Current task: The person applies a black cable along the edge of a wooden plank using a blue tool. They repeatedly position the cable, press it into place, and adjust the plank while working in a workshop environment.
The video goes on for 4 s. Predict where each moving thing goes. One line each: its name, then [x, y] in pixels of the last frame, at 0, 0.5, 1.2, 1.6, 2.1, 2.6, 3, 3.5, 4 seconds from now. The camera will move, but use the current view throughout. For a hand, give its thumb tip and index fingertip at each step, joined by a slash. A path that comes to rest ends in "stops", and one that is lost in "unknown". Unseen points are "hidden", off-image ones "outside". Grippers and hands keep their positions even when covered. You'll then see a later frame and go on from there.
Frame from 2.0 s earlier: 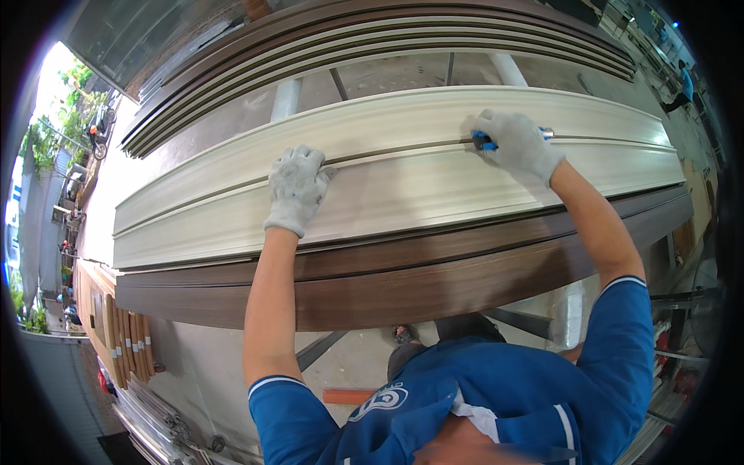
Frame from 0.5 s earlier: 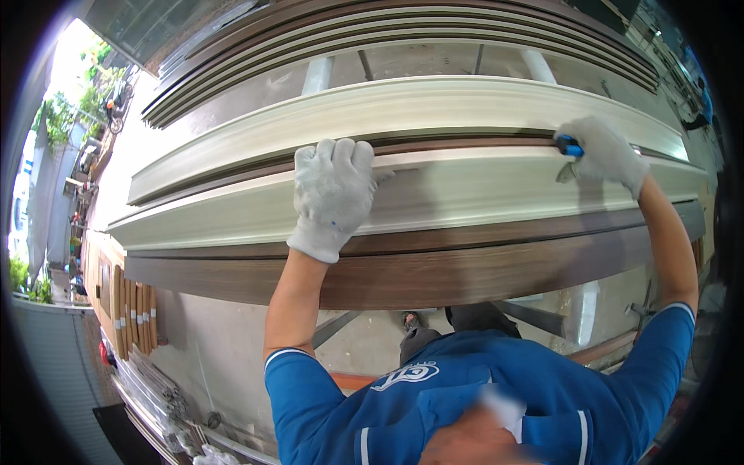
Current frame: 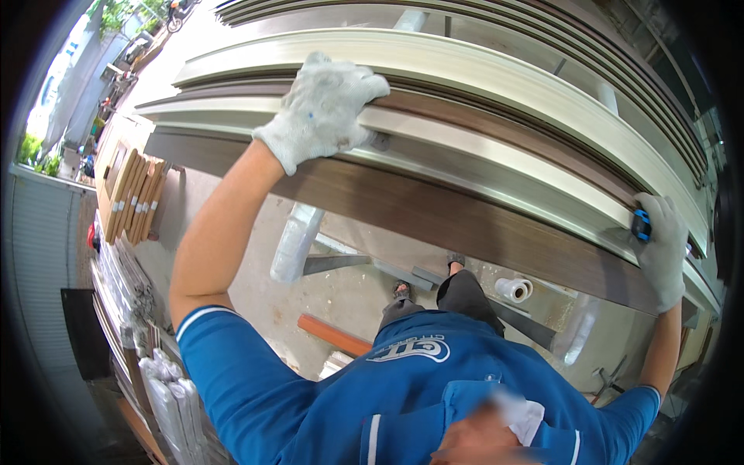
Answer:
blue utility knife: [644, 227] [630, 347] [554, 386] [539, 384] [550, 374] [544, 368] [589, 345] [626, 365] [636, 354]
brown plank with cream underside: [448, 163] [465, 258] [449, 289] [439, 295] [426, 272] [414, 272] [422, 253] [419, 287] [405, 258]
left hand: [377, 139]/[374, 94] [331, 275]/[330, 228] [305, 283]/[316, 268] [329, 289]/[338, 272] [323, 291]/[339, 269] [343, 291]/[355, 276] [359, 300]/[336, 268] [303, 252]/[321, 235] [315, 240]/[325, 225]
right hand: [642, 229]/[642, 200] [626, 340]/[636, 319] [538, 369]/[547, 358] [526, 365]/[538, 351] [551, 367]/[565, 352] [540, 356]/[553, 347] [572, 341]/[591, 335] [636, 348]/[630, 347] [641, 337]/[636, 334]

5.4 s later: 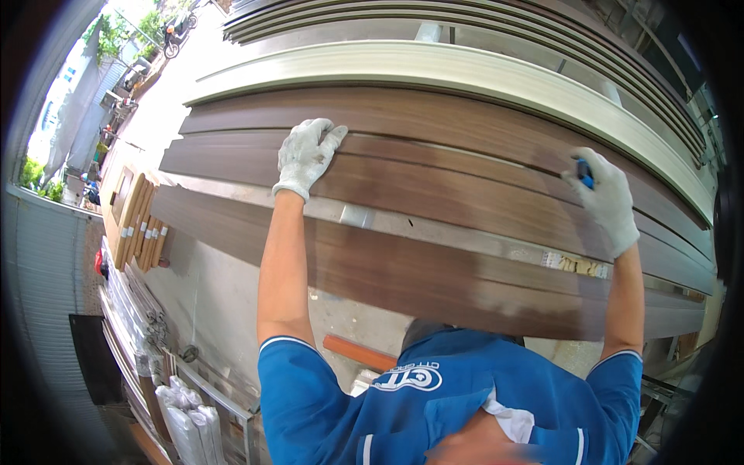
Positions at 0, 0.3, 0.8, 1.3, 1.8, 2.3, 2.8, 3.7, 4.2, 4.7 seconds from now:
blue utility knife: [586, 176] [531, 137] [517, 87] [500, 104] [516, 93] [485, 96] [391, 140] [345, 134] [346, 122] [320, 103]
brown plank with cream underside: [436, 188] [422, 195] [382, 197] [293, 165] [293, 165] [293, 165] [293, 165] [286, 180] [245, 182] [245, 182]
black rubber cable strip: hidden hidden hidden hidden hidden hidden hidden [322, 137] [321, 136] [306, 117]
left hand: [344, 132]/[329, 132] [325, 132]/[311, 117] [329, 139]/[325, 108] [173, 222]/[169, 220] [320, 260]/[327, 261] [319, 256]/[326, 258] [310, 180]/[314, 171] [370, 130]/[371, 129] [350, 143]/[357, 142] [246, 228]/[267, 214]
right hand: [567, 175]/[576, 156] [499, 156]/[504, 132] [495, 94]/[505, 80] [489, 102]/[489, 89] [506, 94]/[508, 82] [470, 97]/[478, 89] [376, 153]/[388, 140] [333, 141]/[339, 132] [341, 133]/[333, 123] [316, 111]/[318, 101]

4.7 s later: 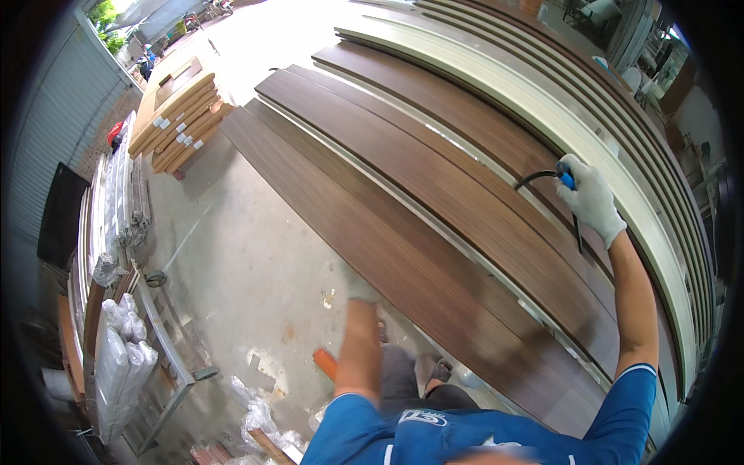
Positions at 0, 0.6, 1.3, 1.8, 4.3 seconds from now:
blue utility knife: [567, 178] [328, 26] [278, 47] [285, 67] hidden
brown plank with cream underside: [448, 198] [448, 198] [356, 112] [351, 125] [479, 206]
black rubber cable strip: [541, 176] [326, 56] [271, 68] [279, 100] [461, 71]
left hand: [365, 231]/[387, 224] [302, 136]/[294, 118] [334, 123]/[339, 114] [338, 128]/[340, 123] [331, 110]/[329, 122]
right hand: [559, 182]/[564, 173] [326, 31]/[331, 29] [265, 56]/[262, 55] [275, 81]/[273, 83] unknown

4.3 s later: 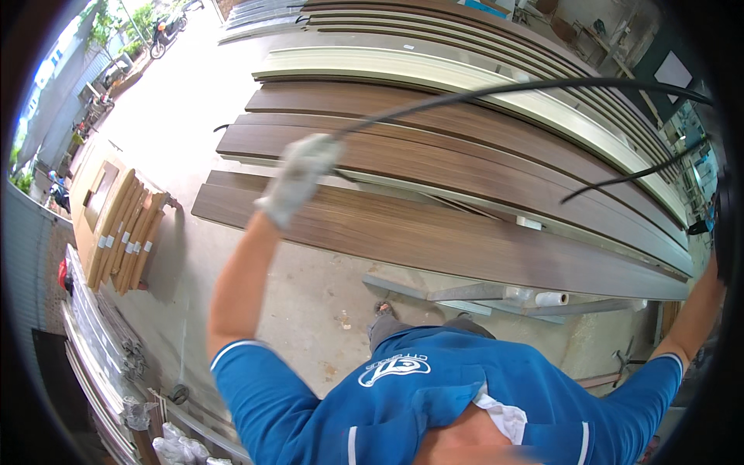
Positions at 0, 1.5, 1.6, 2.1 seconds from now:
blue utility knife: [704, 224] [256, 178] [207, 185] [176, 161]
black rubber cable strip: [465, 95] [197, 138] [180, 142] [158, 121]
left hand: [334, 148]/[333, 160] [164, 141]/[166, 158] [148, 150]/[148, 167] [113, 159]/[114, 165]
right hand: [668, 120]/[667, 108] [243, 184]/[253, 174] [199, 189]/[203, 180] [170, 160]/[177, 158]

